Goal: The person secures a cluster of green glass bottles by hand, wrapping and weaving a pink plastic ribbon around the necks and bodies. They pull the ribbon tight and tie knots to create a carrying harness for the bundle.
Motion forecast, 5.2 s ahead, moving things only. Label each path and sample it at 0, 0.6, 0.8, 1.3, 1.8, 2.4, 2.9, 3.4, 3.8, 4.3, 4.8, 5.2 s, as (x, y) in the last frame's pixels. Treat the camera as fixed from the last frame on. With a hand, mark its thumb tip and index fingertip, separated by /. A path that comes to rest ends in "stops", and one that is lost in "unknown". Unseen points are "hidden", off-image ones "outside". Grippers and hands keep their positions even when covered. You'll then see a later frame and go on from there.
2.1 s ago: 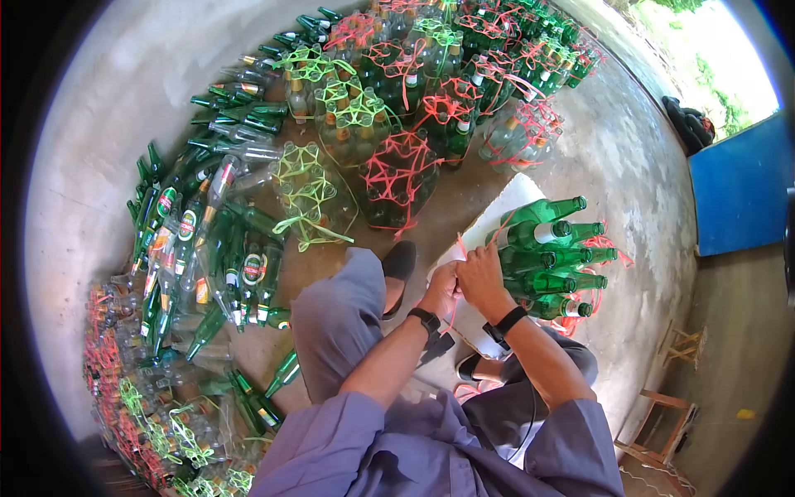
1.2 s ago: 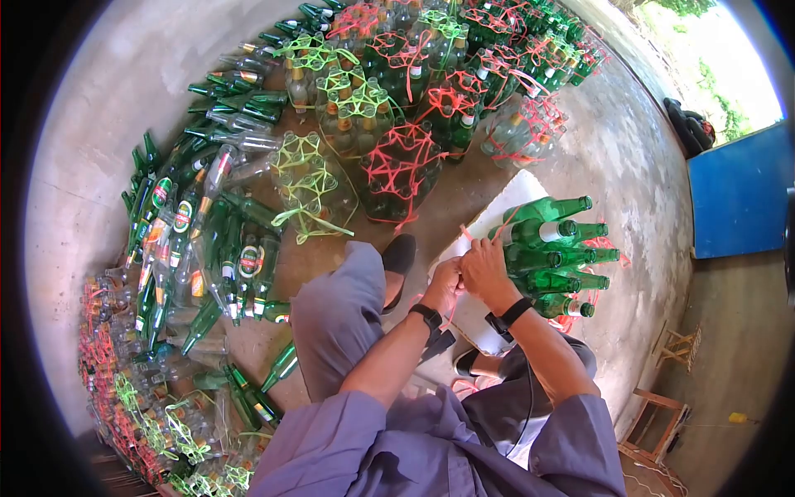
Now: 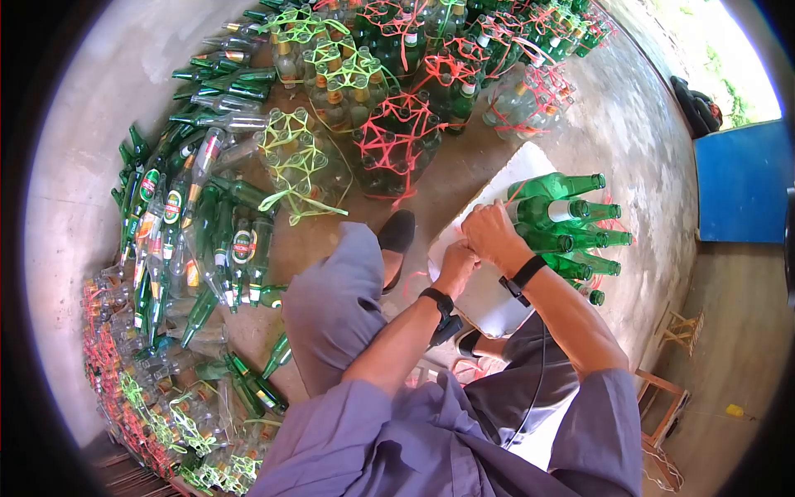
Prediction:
pink plastic ribbon: (473, 248) (482, 248) (478, 247) (481, 249) (475, 270) (493, 302) (522, 282) (545, 251) (557, 247) (546, 251) (540, 248) (537, 249)
left hand: (480, 252)/(482, 252) (486, 254)/(486, 259) (481, 256)/(478, 260) (484, 263)/(480, 266) (484, 275)/(484, 272) (481, 339)/(486, 338) (506, 309)/(509, 301) (538, 278)/(539, 252) (541, 275)/(536, 252) (536, 273)/(531, 268) (532, 254)/(527, 259) (530, 255)/(526, 259)
right hand: (476, 239)/(476, 235) (481, 224)/(477, 218) (479, 222)/(481, 224) (484, 222)/(483, 227) (476, 239)/(478, 237) (499, 268)/(496, 275) (545, 250)/(537, 260) (569, 254)/(571, 253) (583, 261)/(582, 261) (570, 253)/(571, 250) (558, 258)/(573, 262) (555, 247)/(569, 255)

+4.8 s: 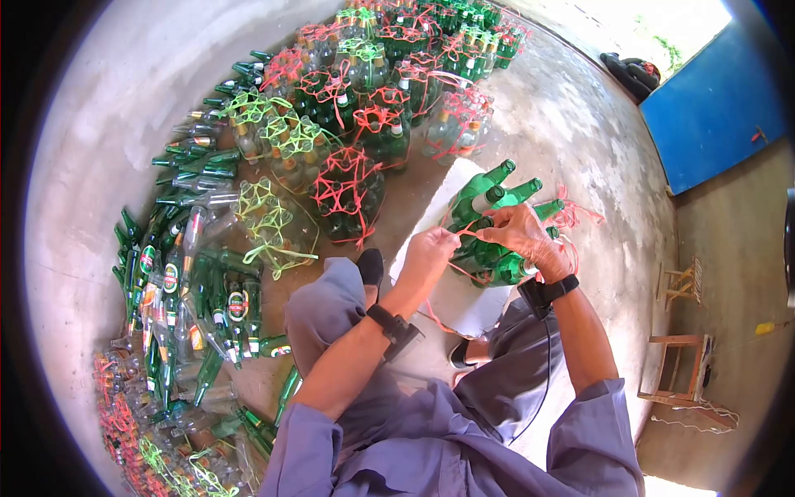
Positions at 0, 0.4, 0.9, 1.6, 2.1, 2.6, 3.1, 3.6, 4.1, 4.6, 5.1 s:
pink plastic ribbon: (465, 232) (462, 234) (460, 233) (458, 230) (455, 271) (465, 240) (472, 245) (457, 277) (429, 277) (445, 275) (515, 229)
left hand: (458, 239)/(457, 245) (457, 240)/(456, 245) (457, 241)/(457, 245) (461, 192)/(459, 180) (489, 206)/(493, 204) (472, 252)/(474, 252) (476, 286)/(479, 280) (446, 305)/(450, 299) (322, 283)/(322, 271) (299, 295)/(295, 283) (437, 217)/(431, 218)
right hand: (482, 235)/(501, 236) (475, 227)/(495, 231) (475, 223)/(490, 218) (477, 217)/(486, 218) (470, 221)/(478, 214) (466, 220)/(481, 210) (469, 224)/(480, 192) (466, 270)/(467, 259) (496, 253)/(484, 253) (544, 260)/(527, 263) (583, 274)/(565, 280)

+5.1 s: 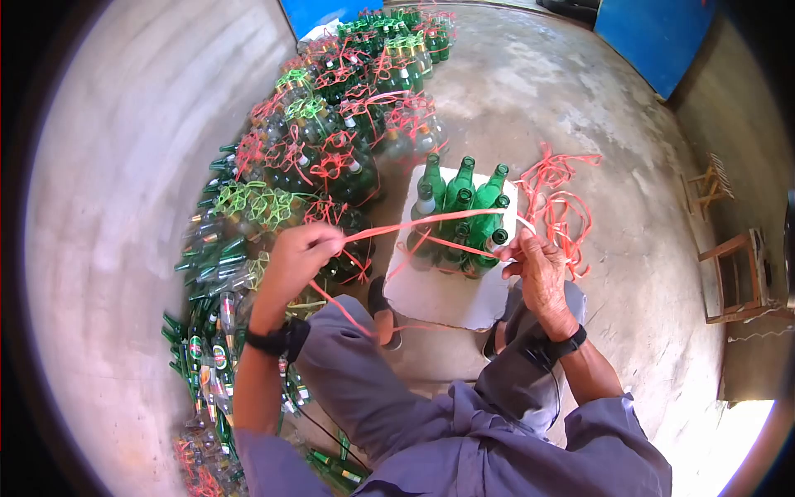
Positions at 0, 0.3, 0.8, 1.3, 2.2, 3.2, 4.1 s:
pink plastic ribbon: (416, 222) (496, 164) (506, 171) (454, 246) (446, 242) (422, 270) (422, 252)
left hand: (337, 243)/(339, 245) (438, 162)/(435, 162) (443, 146)/(443, 149) (416, 181)/(415, 187) (404, 243)/(403, 246) (402, 407)/(402, 399) (418, 259)/(420, 254)
right hand: (525, 233)/(508, 246) (547, 221)/(530, 235) (535, 213)/(523, 223) (513, 232)/(511, 236) (507, 239)/(499, 243) (425, 299)/(416, 305) (424, 328)/(422, 328)

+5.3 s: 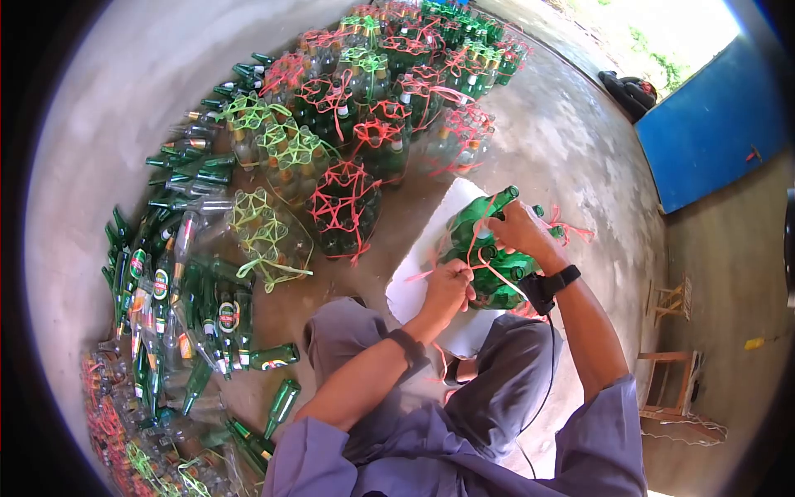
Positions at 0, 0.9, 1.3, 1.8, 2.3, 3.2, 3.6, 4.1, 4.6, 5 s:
pink plastic ribbon: (475, 258) (464, 257) (464, 255) (465, 255) (467, 255) (475, 264) (476, 265) (477, 265) (464, 267) (459, 272)
left hand: (470, 273)/(474, 277) (464, 273)/(468, 279) (461, 271)/(464, 277) (457, 271)/(458, 276) (454, 271)/(456, 277) (463, 279)/(465, 283) (465, 280)/(467, 283) (465, 280)/(468, 282) (465, 279)/(466, 280) (463, 287)/(468, 292)
right hand: (489, 224)/(504, 239) (469, 206)/(475, 219) (464, 208)/(473, 224) (539, 229)/(556, 237) (533, 249)/(547, 247) (537, 254)/(552, 245) (522, 250)/(537, 247) (524, 254)/(534, 252) (486, 282)/(494, 289) (466, 273)/(461, 286)

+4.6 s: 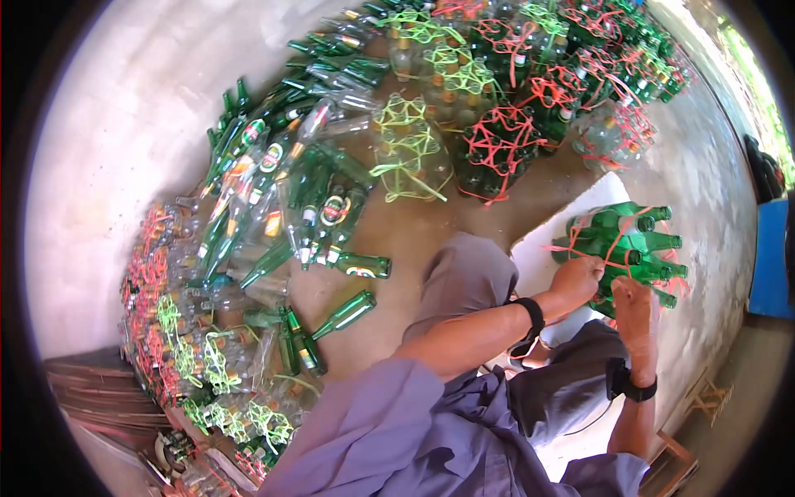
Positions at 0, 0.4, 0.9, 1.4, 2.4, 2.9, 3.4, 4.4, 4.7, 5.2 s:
green glass bottle: (348, 312) (348, 312) (348, 312) (348, 312) (354, 312) (359, 312) (354, 303) (522, 265) (719, 241) (706, 265)
left hand: (598, 271)/(597, 273) (598, 279)/(599, 285) (597, 292)/(597, 288) (310, 302)/(310, 303) (323, 337)/(322, 336) (327, 342)/(327, 337) (323, 330)/(318, 326) (487, 265)/(478, 245) (771, 232)/(765, 195) (736, 260)/(739, 243)
right hand: (622, 284)/(623, 295) (602, 267)/(591, 276) (599, 267)/(594, 274) (598, 269)/(591, 273) (595, 264)/(587, 273) (594, 266)/(585, 276) (589, 270)/(579, 277) (587, 276)/(579, 276) (574, 276)/(571, 278) (581, 280)/(578, 282)

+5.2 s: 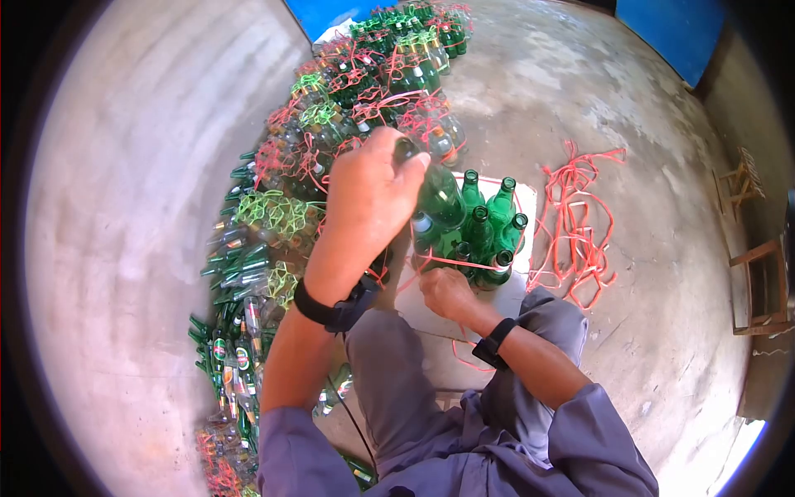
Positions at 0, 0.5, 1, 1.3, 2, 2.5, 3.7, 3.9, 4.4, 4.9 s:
green glass bottle: (435, 190) (440, 216) (436, 235) (436, 231) (436, 231) (436, 231) (443, 200) (447, 194) (442, 199) (453, 225)
left hand: (419, 157)/(403, 145) (432, 186)/(420, 171) (431, 263)/(419, 237) (411, 269)/(406, 257) (412, 262)/(416, 265) (415, 263)/(420, 269) (417, 264)/(420, 272) (419, 263)/(422, 270) (418, 263)/(423, 270) (424, 268)/(427, 276)
right hand: (429, 290)/(431, 293) (426, 289)/(428, 294) (430, 292)/(432, 296) (426, 290)/(431, 295) (419, 299)/(421, 303) (397, 266)/(392, 239) (419, 182)/(465, 169) (431, 159)/(463, 160) (415, 172)/(450, 171) (440, 227)/(467, 221)

